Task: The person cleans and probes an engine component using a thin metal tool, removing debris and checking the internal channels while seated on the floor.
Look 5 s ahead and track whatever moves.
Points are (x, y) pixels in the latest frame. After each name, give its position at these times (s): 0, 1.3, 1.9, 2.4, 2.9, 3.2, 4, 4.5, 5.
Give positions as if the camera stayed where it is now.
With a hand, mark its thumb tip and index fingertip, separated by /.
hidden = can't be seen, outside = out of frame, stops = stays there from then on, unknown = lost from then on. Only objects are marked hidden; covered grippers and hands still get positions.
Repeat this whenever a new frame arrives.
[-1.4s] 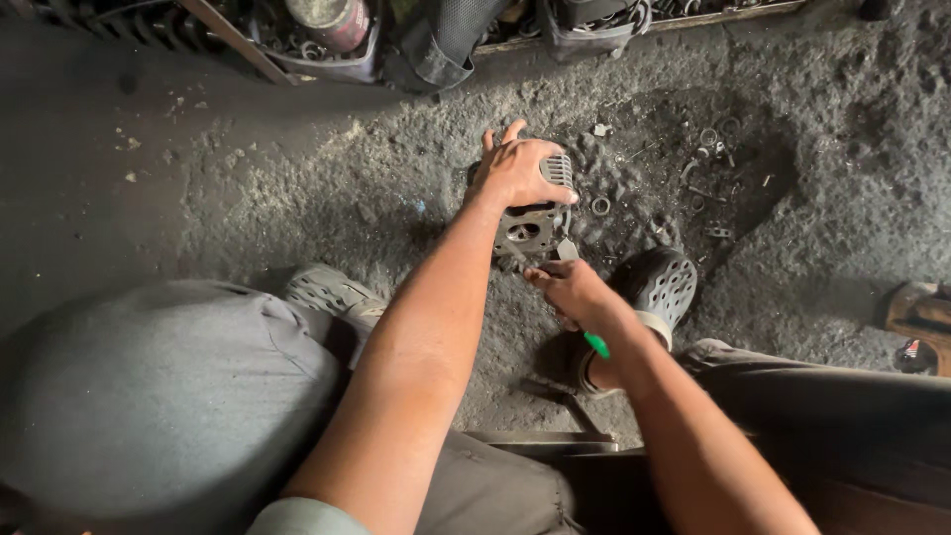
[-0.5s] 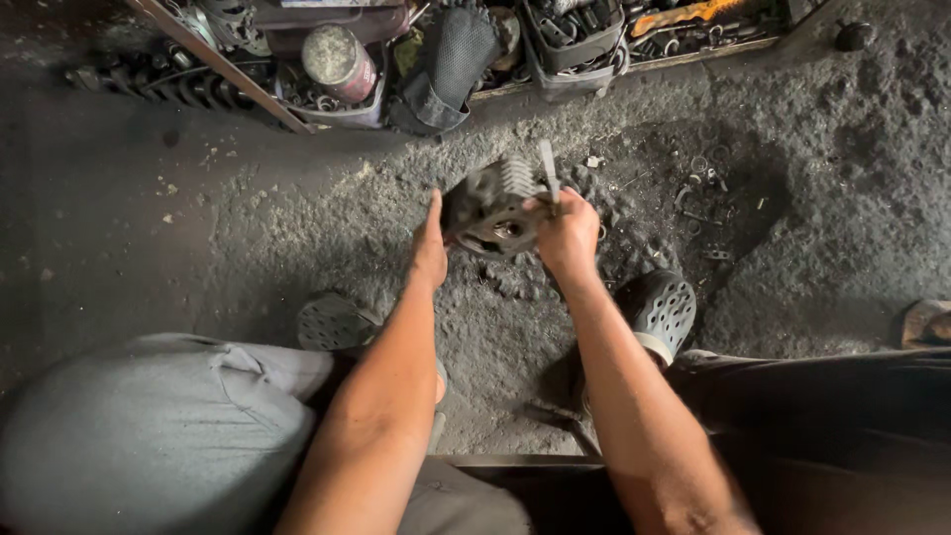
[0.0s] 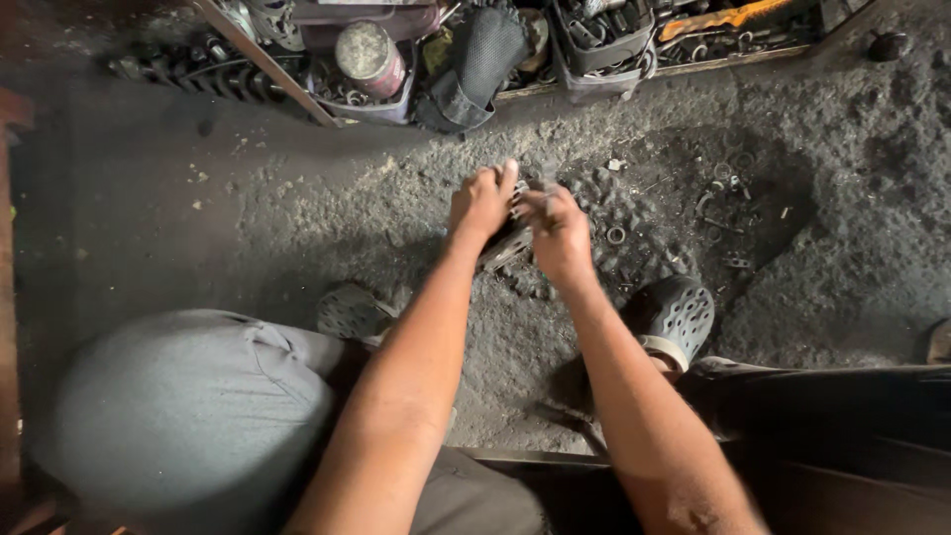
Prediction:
finned metal cylinder head: (507, 226) (488, 218) (501, 213) (504, 212) (506, 212) (512, 207) (520, 203) (509, 208) (504, 206)
green-handled screwdriver with yellow sleeve: hidden (512, 246) (520, 241) (531, 275) (532, 282) (533, 282) (534, 283) (537, 288) (517, 258)
left hand: (507, 162)/(500, 188) (492, 191)/(459, 176) (520, 188)/(471, 146) (519, 184)/(467, 151) (523, 181)/(476, 143) (531, 186)/(486, 139) (543, 187)/(511, 142) (533, 182)/(491, 140) (531, 198)/(506, 154)
right hand: (531, 212)/(523, 206) (517, 254)/(509, 231) (525, 247)/(514, 231) (517, 246)/(510, 233) (522, 248)/(517, 230) (556, 235)/(559, 234) (526, 248)/(526, 234) (526, 254)/(525, 240) (519, 261)/(509, 242)

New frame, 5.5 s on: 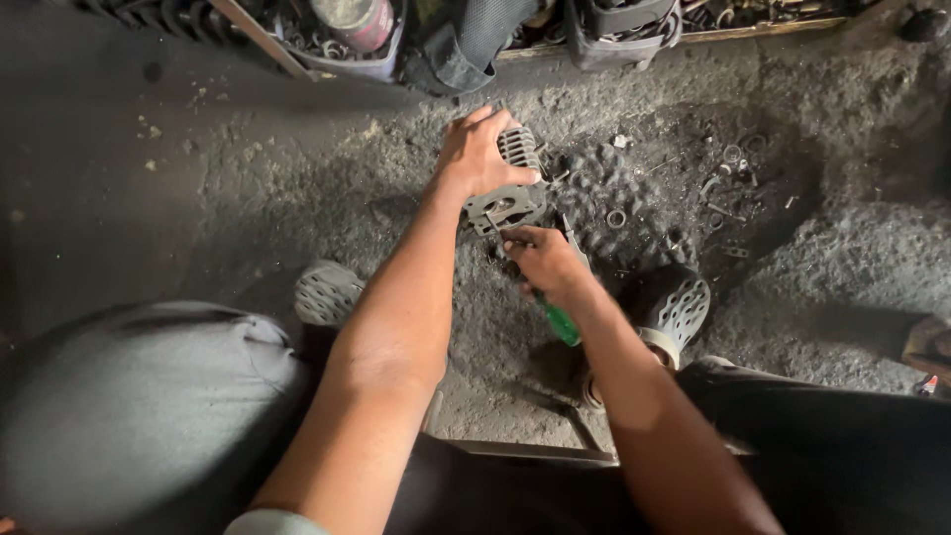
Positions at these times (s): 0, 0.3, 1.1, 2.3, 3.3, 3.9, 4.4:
finned metal cylinder head: (504, 184) (505, 184) (504, 185) (507, 187) (487, 196) (495, 200) (481, 209)
green-handled screwdriver with yellow sleeve: (532, 279) (524, 281) (549, 265) (518, 251) (509, 270) (522, 267) (521, 270)
left hand: (528, 182)/(509, 133) (529, 182)/(510, 128) (530, 178)/(507, 132) (530, 172)/(503, 129) (463, 125)/(443, 142) (478, 139)/(453, 146) (442, 159)/(441, 178)
right hand: (510, 246)/(506, 233) (511, 248)/(506, 231) (520, 234)/(516, 231) (530, 255)/(521, 233) (503, 245)/(500, 232) (516, 246)/(514, 232) (512, 245)/(507, 247)

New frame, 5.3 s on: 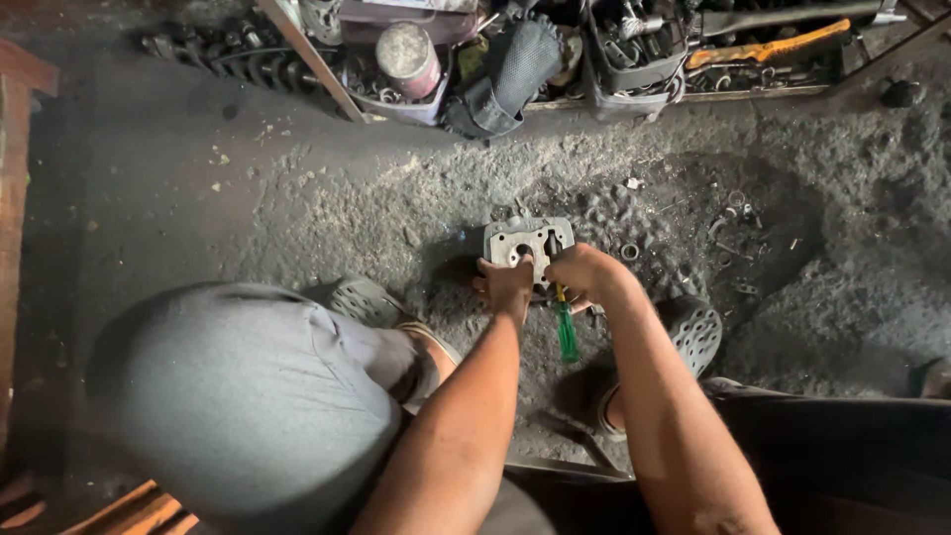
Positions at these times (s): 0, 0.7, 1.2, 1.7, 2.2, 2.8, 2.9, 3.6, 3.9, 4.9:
green-handled screwdriver with yellow sleeve: (562, 300) (569, 263) (543, 228) (554, 195) (552, 207) (575, 240) (581, 251) (571, 294) (565, 303) (552, 304)
left hand: (529, 259)/(475, 263) (554, 277)/(483, 260) (554, 275)/(483, 261) (552, 276)/(480, 260) (550, 276)/(476, 261) (548, 280)/(475, 262) (548, 281)/(475, 263) (543, 295)/(473, 268) (542, 298)/(476, 266) (530, 304)/(476, 268)
right hand: (546, 274)/(548, 283) (565, 266)/(565, 265) (548, 222)/(551, 218) (563, 201)/(566, 186) (565, 205)/(591, 199) (578, 244)/(609, 248) (584, 253)/(611, 255) (570, 294)/(622, 313) (565, 301)/(607, 327) (553, 307)/(574, 338)

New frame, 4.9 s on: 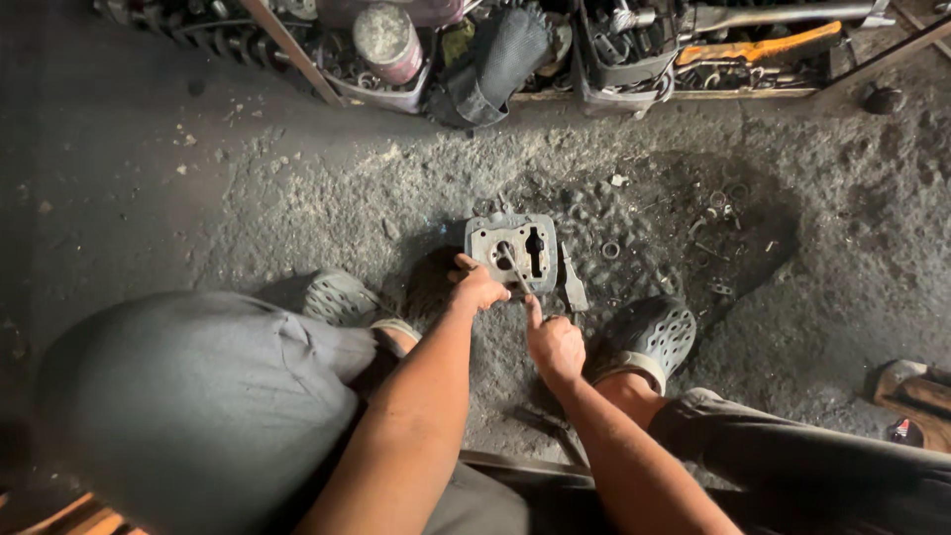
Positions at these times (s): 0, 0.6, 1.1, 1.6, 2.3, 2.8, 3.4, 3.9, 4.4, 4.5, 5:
finned metal cylinder head: (511, 253) (509, 249) (505, 249) (509, 245) (503, 246) (507, 240) (505, 245) (510, 233) stops
green-handled screwdriver with yellow sleeve: (529, 296) (538, 287) (551, 245) (506, 205) (467, 205) (526, 221) (542, 286) (537, 264) (500, 287) (503, 291) (495, 287)
left hand: (508, 295)/(453, 258) (519, 286)/(452, 255) (521, 280)/(448, 256) (522, 274)/(451, 251) (519, 270)/(447, 248) (521, 270)/(452, 247) (515, 284)/(449, 251) (501, 266)/(459, 244) (489, 269)/(454, 206) stops
right hand: (530, 299)/(551, 330) (539, 290)/(568, 314) (543, 247)/(590, 249) (510, 199)/(521, 175) (457, 190)/(453, 176) (531, 220)/(566, 211) (549, 291)/(572, 311) (532, 269)/(555, 290) (505, 283)/(497, 307) (505, 287)/(496, 310) (499, 292)/(490, 314)

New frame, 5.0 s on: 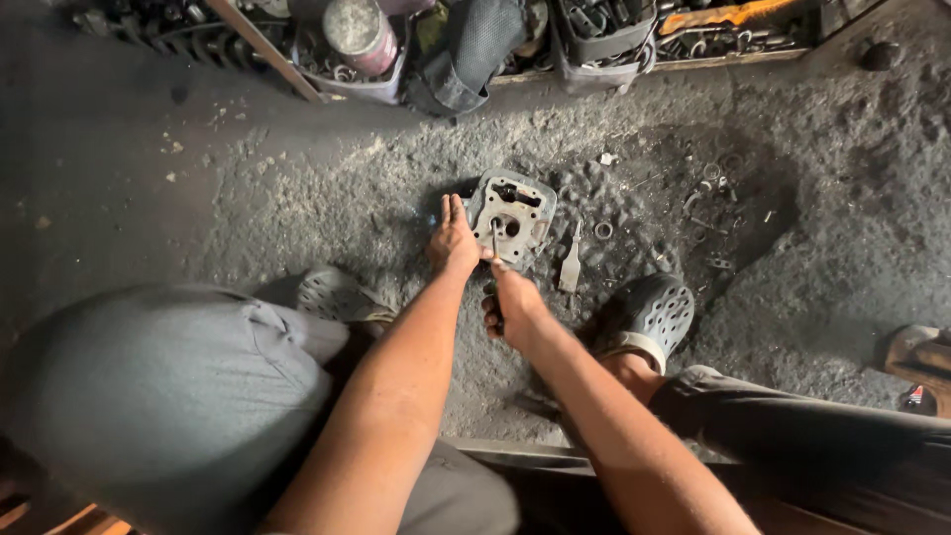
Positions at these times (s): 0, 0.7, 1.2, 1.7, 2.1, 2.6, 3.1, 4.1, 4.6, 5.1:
finned metal cylinder head: (510, 218) (515, 216) (514, 218) (510, 215) (514, 214) (513, 219) (514, 212) (517, 209) (523, 186) (522, 180)
green-handled screwdriver with yellow sleeve: (496, 267) (487, 255) (525, 264) (533, 258) (538, 254) (536, 259) (508, 263) (494, 257) (514, 254) (536, 250)
left hand: (487, 250)/(450, 191) (471, 236)/(458, 187) (480, 256)/(456, 190) (474, 237)/(446, 189) (472, 242)/(455, 189) (473, 252)/(452, 195) (467, 198)/(447, 192) (485, 247)/(461, 184) (476, 223)/(456, 182) (479, 236)/(451, 184)
right hand: (500, 273)/(492, 295) (487, 254)/(462, 274) (527, 266)/(543, 303) (536, 258)/(558, 288) (541, 264)/(558, 272) (539, 264)/(553, 284) (510, 270)/(513, 291) (483, 264)/(483, 279) (470, 221)/(466, 207) (470, 195)/(466, 187)

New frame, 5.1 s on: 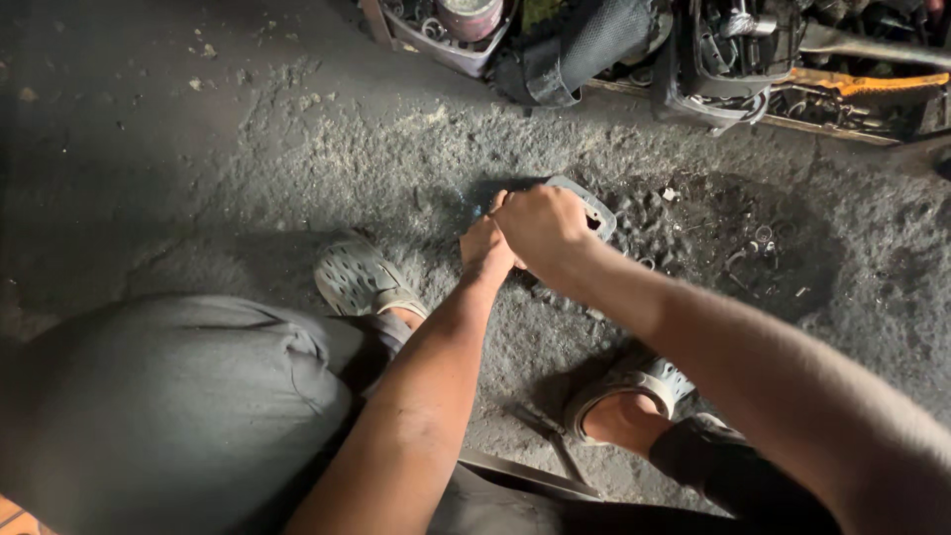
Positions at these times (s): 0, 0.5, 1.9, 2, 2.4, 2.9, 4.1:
finned metal cylinder head: (582, 211) (562, 240) (568, 217) (568, 230) (572, 226) (576, 231) (571, 246)
green-handled screwdriver with yellow sleeve: (580, 289) (607, 292) (662, 286) (654, 293) (593, 298) (572, 280) (585, 319)
left hand: (520, 258)/(502, 194) (503, 218)/(500, 206) (575, 200)/(483, 178) (590, 213)/(502, 185) (591, 206)/(499, 169) (593, 216)/(516, 181) (586, 227)/(521, 212)
right hand: (538, 225)/(534, 214) (617, 296)/(645, 295) (654, 301)/(657, 320) (650, 302)/(647, 329) (594, 303)/(583, 346) (569, 287)/(551, 310) (578, 324)/(577, 328)

